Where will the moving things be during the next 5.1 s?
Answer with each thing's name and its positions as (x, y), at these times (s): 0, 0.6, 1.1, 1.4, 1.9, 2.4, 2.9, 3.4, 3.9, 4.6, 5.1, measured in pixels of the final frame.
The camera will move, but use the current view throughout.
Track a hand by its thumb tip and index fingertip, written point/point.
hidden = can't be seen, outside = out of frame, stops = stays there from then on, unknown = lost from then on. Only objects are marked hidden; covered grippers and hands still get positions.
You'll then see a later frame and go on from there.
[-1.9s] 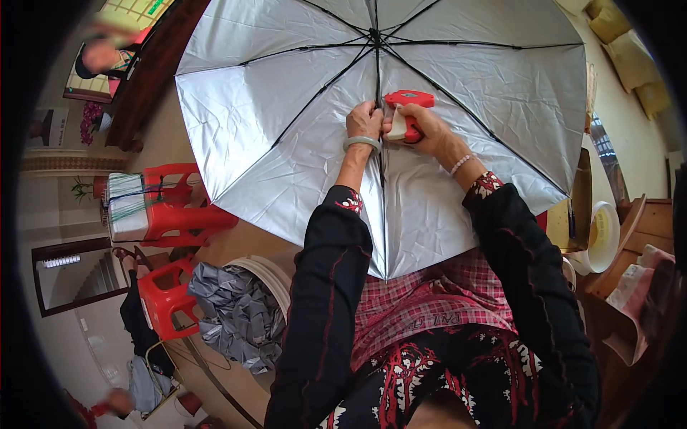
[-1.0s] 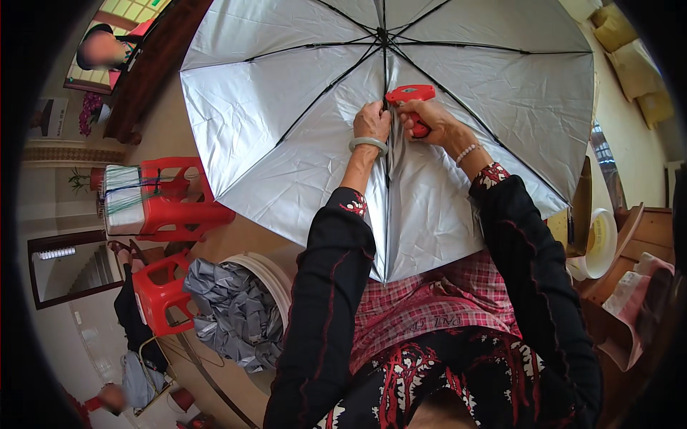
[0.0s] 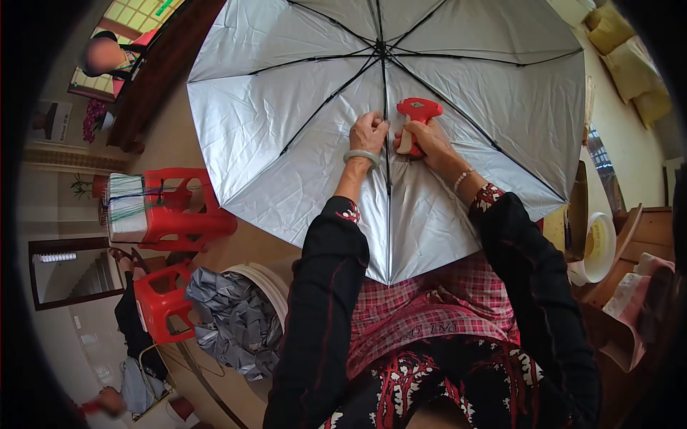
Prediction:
red tagging gun: (416, 122) (411, 124) (412, 119) (415, 117) (447, 92) (403, 124) (409, 126) (406, 123) (412, 123) (413, 123) (405, 127)
left hand: (386, 123)/(381, 118) (385, 122)/(382, 118) (386, 123)/(385, 118) (388, 122)/(386, 116) (361, 113)/(358, 110) (381, 122)/(375, 120) (378, 121)/(376, 117) (379, 123)/(378, 120) (377, 120)/(378, 119) (372, 120)/(371, 120) (375, 117)/(372, 118)
right hand: (406, 124)/(403, 124) (402, 123)/(397, 123) (406, 117)/(398, 120) (406, 118)/(405, 121) (437, 97)/(432, 98) (394, 125)/(391, 125) (404, 120)/(395, 122) (396, 124)/(392, 124) (405, 120)/(400, 122) (404, 125)/(402, 124) (398, 127)/(393, 125)

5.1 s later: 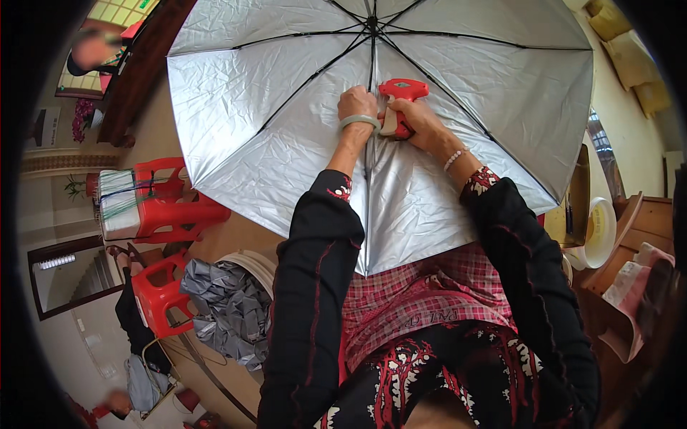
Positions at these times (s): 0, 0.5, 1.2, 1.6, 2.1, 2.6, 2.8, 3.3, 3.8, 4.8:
open silver umbrella: (372, 26) (369, 26) (372, 26) (371, 25) (373, 25) (376, 32) (378, 35) (383, 69) stops
red tagging gun: (400, 104) (399, 105) (402, 103) (403, 97) (427, 96) (417, 111) (405, 140) (417, 180) (417, 211) (423, 212)
left hand: (368, 95)/(365, 95) (371, 97)/(370, 99) (372, 95)/(371, 92) (373, 96)/(374, 97) (374, 95)/(376, 97) (367, 164)/(361, 164) (370, 166)/(362, 166) (378, 167)/(373, 166) (384, 188)/(387, 183) (387, 192)/(390, 198)
right hand: (393, 104)/(387, 103) (390, 104)/(385, 104) (397, 97)/(387, 99) (393, 96)/(389, 97) (417, 94)/(409, 93) (408, 109)/(399, 112) (396, 139)/(387, 141) (406, 184)/(402, 180) (407, 213)/(404, 210) (416, 210)/(405, 204)

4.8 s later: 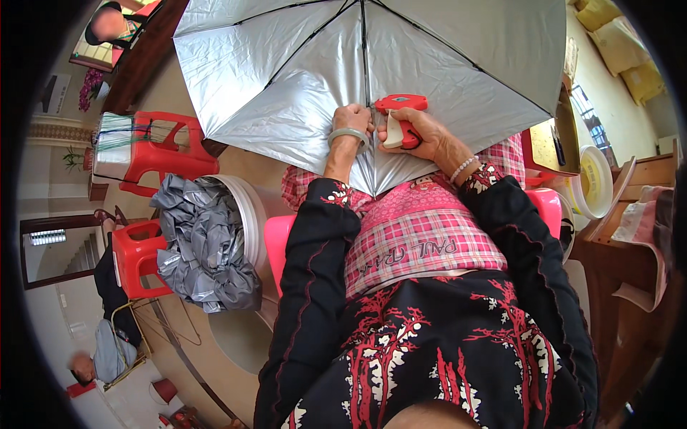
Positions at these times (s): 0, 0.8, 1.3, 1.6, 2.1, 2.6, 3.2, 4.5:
red tagging gun: (400, 117) (397, 115) (396, 113) (397, 112) (400, 111) (410, 107) (415, 106) (416, 104)
left hand: (367, 111)/(370, 117) (369, 114)/(372, 118) (368, 113)/(373, 117) (369, 114)/(374, 120) (371, 113)/(376, 119) (360, 109)/(358, 111) (552, 363)/(568, 359) (600, 387)/(596, 382)
right hand: (393, 111)/(383, 112) (389, 113)/(380, 116) (390, 113)/(380, 117) (390, 114)/(383, 116) (389, 115)/(386, 117) (401, 104)/(395, 104) (406, 102)/(398, 102) (409, 103)/(401, 104)

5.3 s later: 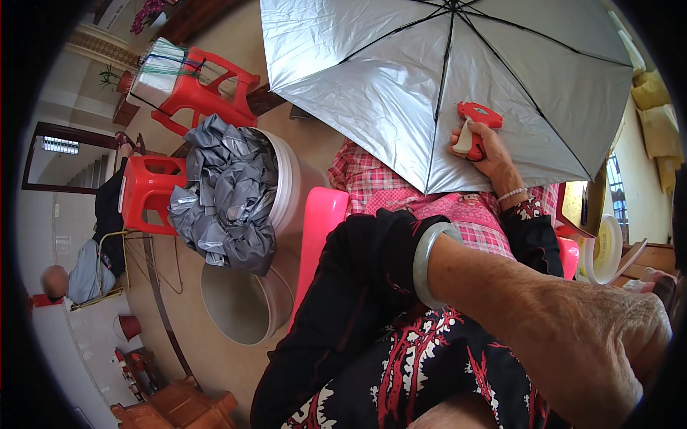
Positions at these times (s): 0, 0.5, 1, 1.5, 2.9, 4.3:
red tagging gun: (475, 126) (475, 126) (488, 117) (540, 75) (474, 51) (463, 55)
left hand: (622, 372)/(618, 377) (608, 377)/(607, 385) (558, 225)/(559, 220) (456, 132)/(453, 131) (438, 51)/(431, 49) (437, 49)/(435, 47)

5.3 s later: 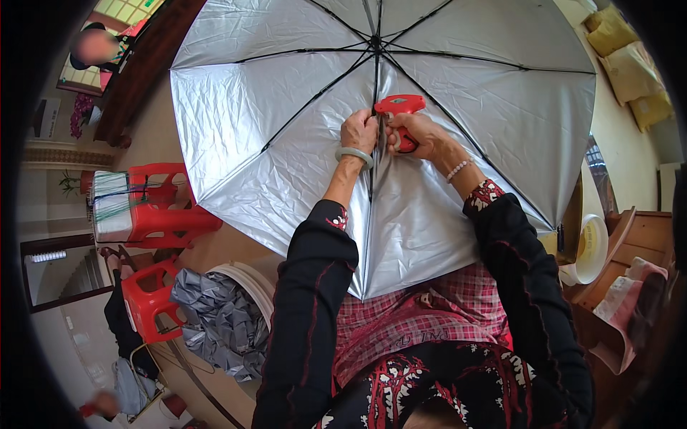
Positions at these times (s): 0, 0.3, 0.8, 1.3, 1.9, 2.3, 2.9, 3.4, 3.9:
open silver umbrella: (377, 44) (375, 44) (373, 45) (373, 44) (371, 45) (374, 47) (420, 107) (397, 109) (386, 168)
red tagging gun: (400, 119) (399, 121) (423, 114) (388, 124) (461, 113) (504, 176) (605, 188) (551, 207) (537, 203)
left hand: (371, 119)/(372, 117) (371, 117)/(371, 115) (337, 101)/(331, 100) (361, 117)/(359, 110) (359, 115)/(359, 111) (367, 138)/(358, 125) (401, 262)/(400, 241) (367, 260)/(366, 252) (423, 311)/(421, 306)
right hand: (389, 122)/(385, 123) (391, 121)/(388, 124) (412, 113)/(410, 111) (379, 125)/(375, 126) (455, 117)/(445, 116) (502, 178)/(490, 170) (606, 187)/(593, 169) (545, 215)/(553, 211) (538, 212)/(547, 207)

